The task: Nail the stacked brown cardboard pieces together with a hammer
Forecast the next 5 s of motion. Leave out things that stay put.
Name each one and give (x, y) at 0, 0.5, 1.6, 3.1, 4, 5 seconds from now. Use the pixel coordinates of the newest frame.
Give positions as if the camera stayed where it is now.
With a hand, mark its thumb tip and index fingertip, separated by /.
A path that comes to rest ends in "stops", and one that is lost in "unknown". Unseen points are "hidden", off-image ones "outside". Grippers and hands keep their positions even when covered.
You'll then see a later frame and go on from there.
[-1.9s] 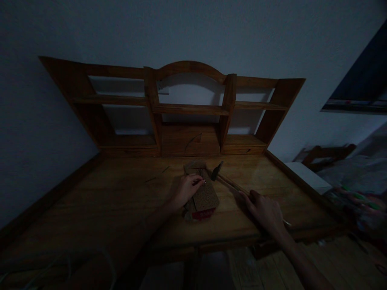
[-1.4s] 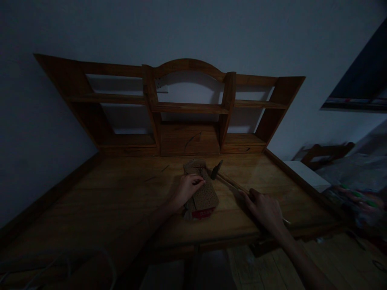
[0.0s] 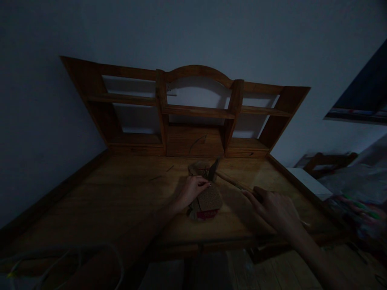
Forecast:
left hand: (209, 185)/(211, 184) (209, 185)/(210, 185) (209, 185)/(210, 186) (209, 185)/(210, 186) (205, 178)/(207, 177) (207, 180)/(208, 178)

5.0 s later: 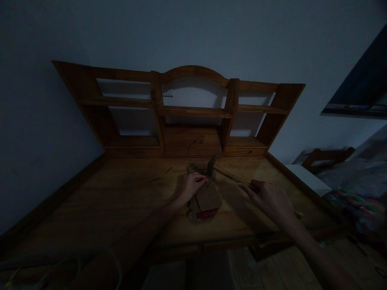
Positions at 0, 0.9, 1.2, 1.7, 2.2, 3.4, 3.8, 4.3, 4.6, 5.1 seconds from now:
hammer with wooden handle: (231, 178) (230, 180) (232, 177) (238, 182) (235, 184) (236, 183) (235, 185) (232, 184) stops
left hand: (206, 180)/(207, 178) (206, 181)/(208, 181) (206, 181)/(208, 180) (205, 181)/(207, 180) (210, 184)/(208, 182) (209, 184)/(208, 184) stops
right hand: (243, 187)/(253, 194) (242, 189)/(252, 194) (245, 188)/(255, 194) (252, 195)/(260, 201) (248, 194)/(256, 201) (250, 194)/(259, 201) (249, 196)/(259, 203) (245, 194)/(254, 201) stops

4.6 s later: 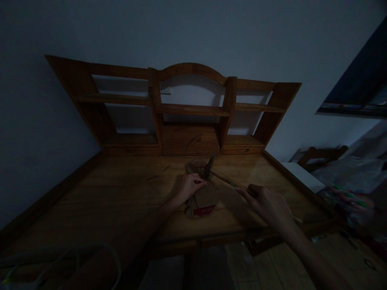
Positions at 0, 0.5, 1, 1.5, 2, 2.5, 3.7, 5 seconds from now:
hammer with wooden handle: (229, 181) (230, 179) (232, 178) (234, 177) (233, 176) (232, 177) (226, 176) (234, 172)
left hand: (206, 183)/(206, 183) (206, 184)/(206, 184) (200, 180)/(199, 178) (203, 176)/(201, 174) (204, 176)/(204, 176) (204, 176)/(204, 176) (204, 178)/(205, 178) (201, 176)/(201, 176)
right hand: (241, 191)/(251, 198) (242, 189)/(251, 196) (244, 189)/(255, 196) (246, 188)/(257, 196) (245, 188)/(255, 194) (244, 187)/(255, 195) (237, 185)/(246, 190) (245, 185)/(255, 195)

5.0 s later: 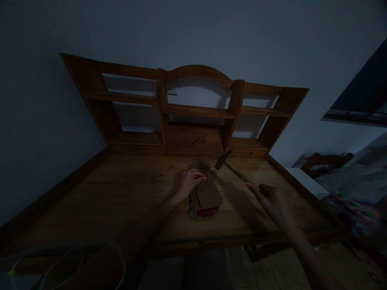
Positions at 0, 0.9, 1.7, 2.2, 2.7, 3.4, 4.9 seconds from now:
hammer with wooden handle: (240, 176) (239, 183) (233, 186) (233, 185) (234, 185) (261, 196) (258, 199)
left hand: (206, 178)/(205, 177) (211, 184)/(209, 184) (211, 186)/(210, 185) (211, 185)/(209, 185) (211, 185)/(210, 185) (203, 173)/(206, 173) (203, 179)/(210, 173)
right hand: (251, 188)/(261, 199) (251, 197)/(260, 206) (247, 197)/(256, 203) (247, 196)/(257, 203) (247, 195)/(258, 203) (266, 205)/(266, 219) (261, 205)/(261, 219)

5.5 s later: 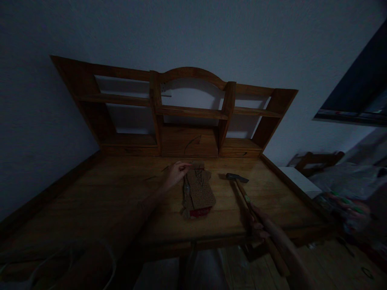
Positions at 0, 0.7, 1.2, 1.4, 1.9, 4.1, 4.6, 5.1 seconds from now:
hammer with wooden handle: (247, 201) (247, 202) (247, 202) (247, 202) (247, 202) (241, 147) (243, 147) (248, 148)
left hand: (189, 168)/(191, 166) (195, 169)/(207, 168) (192, 170)/(207, 166) (194, 170)/(207, 168) (191, 171)/(202, 167) (193, 169)/(199, 166) (194, 169)/(195, 167) (193, 170)/(192, 169)
right hand: (251, 207)/(252, 220) (250, 206)/(249, 218) (251, 207)/(250, 217) (250, 206)/(249, 218) (250, 206)/(248, 216) (233, 152)/(236, 161) (233, 152)/(239, 161) (238, 152)/(243, 161)

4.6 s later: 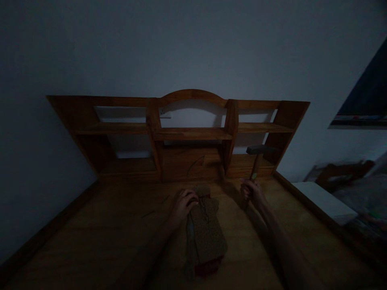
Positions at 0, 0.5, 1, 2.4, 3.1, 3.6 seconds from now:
hammer with wooden handle: (253, 173) (260, 175) (267, 175) stops
left hand: (198, 202)/(199, 200) (196, 203)/(196, 201) (197, 205)/(197, 202) (191, 193)/(191, 192) (199, 198)/(198, 196) (195, 195)/(195, 196)
right hand: (242, 180)/(250, 190) (248, 180)/(255, 191) stops

